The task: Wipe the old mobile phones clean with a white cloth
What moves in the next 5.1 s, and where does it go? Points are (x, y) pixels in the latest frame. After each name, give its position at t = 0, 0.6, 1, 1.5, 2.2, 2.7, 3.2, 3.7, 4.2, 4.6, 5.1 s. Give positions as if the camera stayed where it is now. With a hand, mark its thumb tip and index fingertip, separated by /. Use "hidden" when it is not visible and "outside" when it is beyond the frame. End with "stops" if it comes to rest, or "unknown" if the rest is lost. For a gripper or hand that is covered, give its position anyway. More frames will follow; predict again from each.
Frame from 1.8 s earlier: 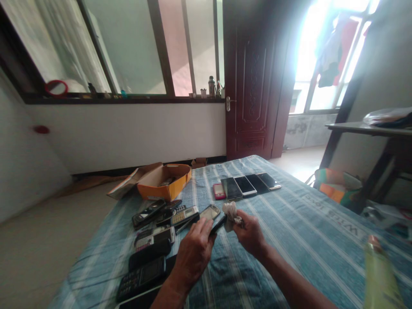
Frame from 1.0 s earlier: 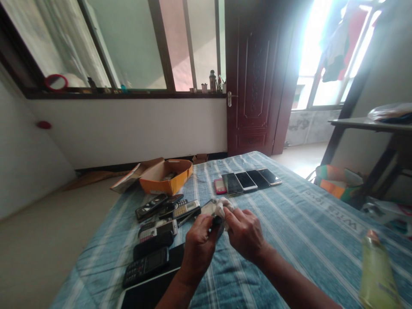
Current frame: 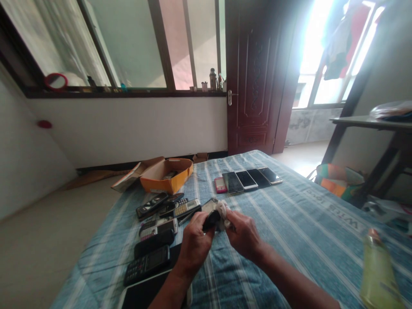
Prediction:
black smartphone: (212, 221) (209, 225) (216, 224) (225, 218) (223, 222) (218, 225) (222, 222) (223, 222) (218, 223) (219, 221) (220, 225)
white cloth: (223, 213) (227, 215) (231, 209) (214, 221) (239, 206) (228, 210) (235, 210) (239, 205) (226, 219) (227, 215) (227, 214)
left hand: (213, 224)/(215, 219) (202, 232)/(203, 231) (209, 230)/(212, 230) (212, 231)/(213, 233) (215, 234)/(211, 231) (214, 233)/(214, 227) (215, 230)/(217, 227) (218, 226)/(220, 228) stops
right hand: (230, 225)/(219, 216) (234, 225)/(226, 217) (237, 219)/(230, 211) (220, 235)/(209, 224) (244, 215)/(238, 207) (231, 224)/(222, 211) (241, 219)/(235, 221) (244, 213)/(237, 206) (230, 234)/(225, 216) (226, 228)/(224, 228) (230, 224)/(227, 221)

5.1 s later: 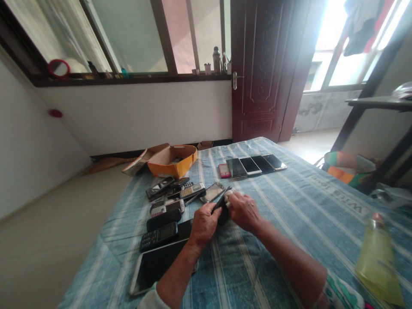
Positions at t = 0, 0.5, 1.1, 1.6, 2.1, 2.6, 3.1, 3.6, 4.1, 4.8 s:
black smartphone: (222, 206) (223, 205) (225, 200) (230, 207) (229, 213) (237, 202) (236, 203) (234, 203) (223, 220) (234, 202)
white cloth: (229, 197) (234, 195) (243, 189) (239, 186) (233, 197) (222, 207) (222, 209) (222, 208) (223, 207) (221, 211)
left hand: (220, 207)/(223, 208) (220, 208)/(223, 210) (217, 208)/(219, 206) (225, 218)/(224, 214) (230, 224)/(224, 205) (223, 224)/(219, 202) (220, 221)/(223, 212) (223, 224)/(223, 215) (228, 224)/(225, 218) (217, 219)/(226, 213)
right hand: (232, 205)/(228, 202) (236, 203)/(232, 201) (244, 191)/(241, 192) (246, 197)/(239, 192) (241, 200)/(238, 205) (220, 222)/(222, 223) (225, 231)/(220, 224) (225, 219)/(218, 217) (224, 213)/(226, 217) (227, 221)/(220, 222)

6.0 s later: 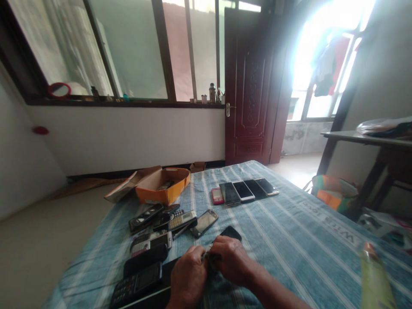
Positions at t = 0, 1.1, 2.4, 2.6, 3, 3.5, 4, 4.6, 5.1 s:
black smartphone: (227, 235) (229, 238) (223, 250) (218, 256) (221, 251) (229, 241) (219, 255) (218, 255) (215, 254)
white cloth: (207, 253) (208, 249) (231, 232) (218, 241) (227, 234) (215, 248) (223, 238) (218, 241) hidden
left hand: (204, 255)/(206, 262) (210, 256)/(214, 248) (220, 273)/(214, 236) (220, 271)/(213, 235) (221, 272)/(215, 242) (219, 267)/(216, 249) (223, 272)/(213, 251) (222, 272)/(213, 257) (217, 269)/(213, 253)
right hand: (217, 260)/(214, 265) (210, 266)/(211, 264) (235, 234)/(231, 239) (225, 250)/(222, 256) (233, 238)/(228, 240) (221, 258)/(218, 263) (230, 245)/(225, 245) (227, 248)/(218, 249) (213, 247)/(213, 251)

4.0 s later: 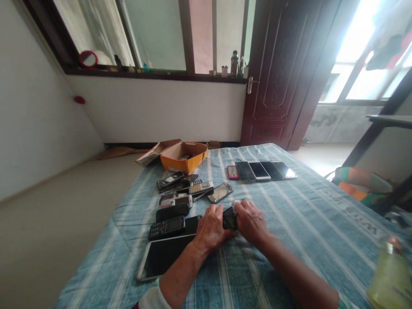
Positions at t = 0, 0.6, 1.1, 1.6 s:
right hand: (241, 212)/(235, 211) (238, 214)/(230, 213) (226, 211)/(225, 214) (245, 198)/(241, 200)

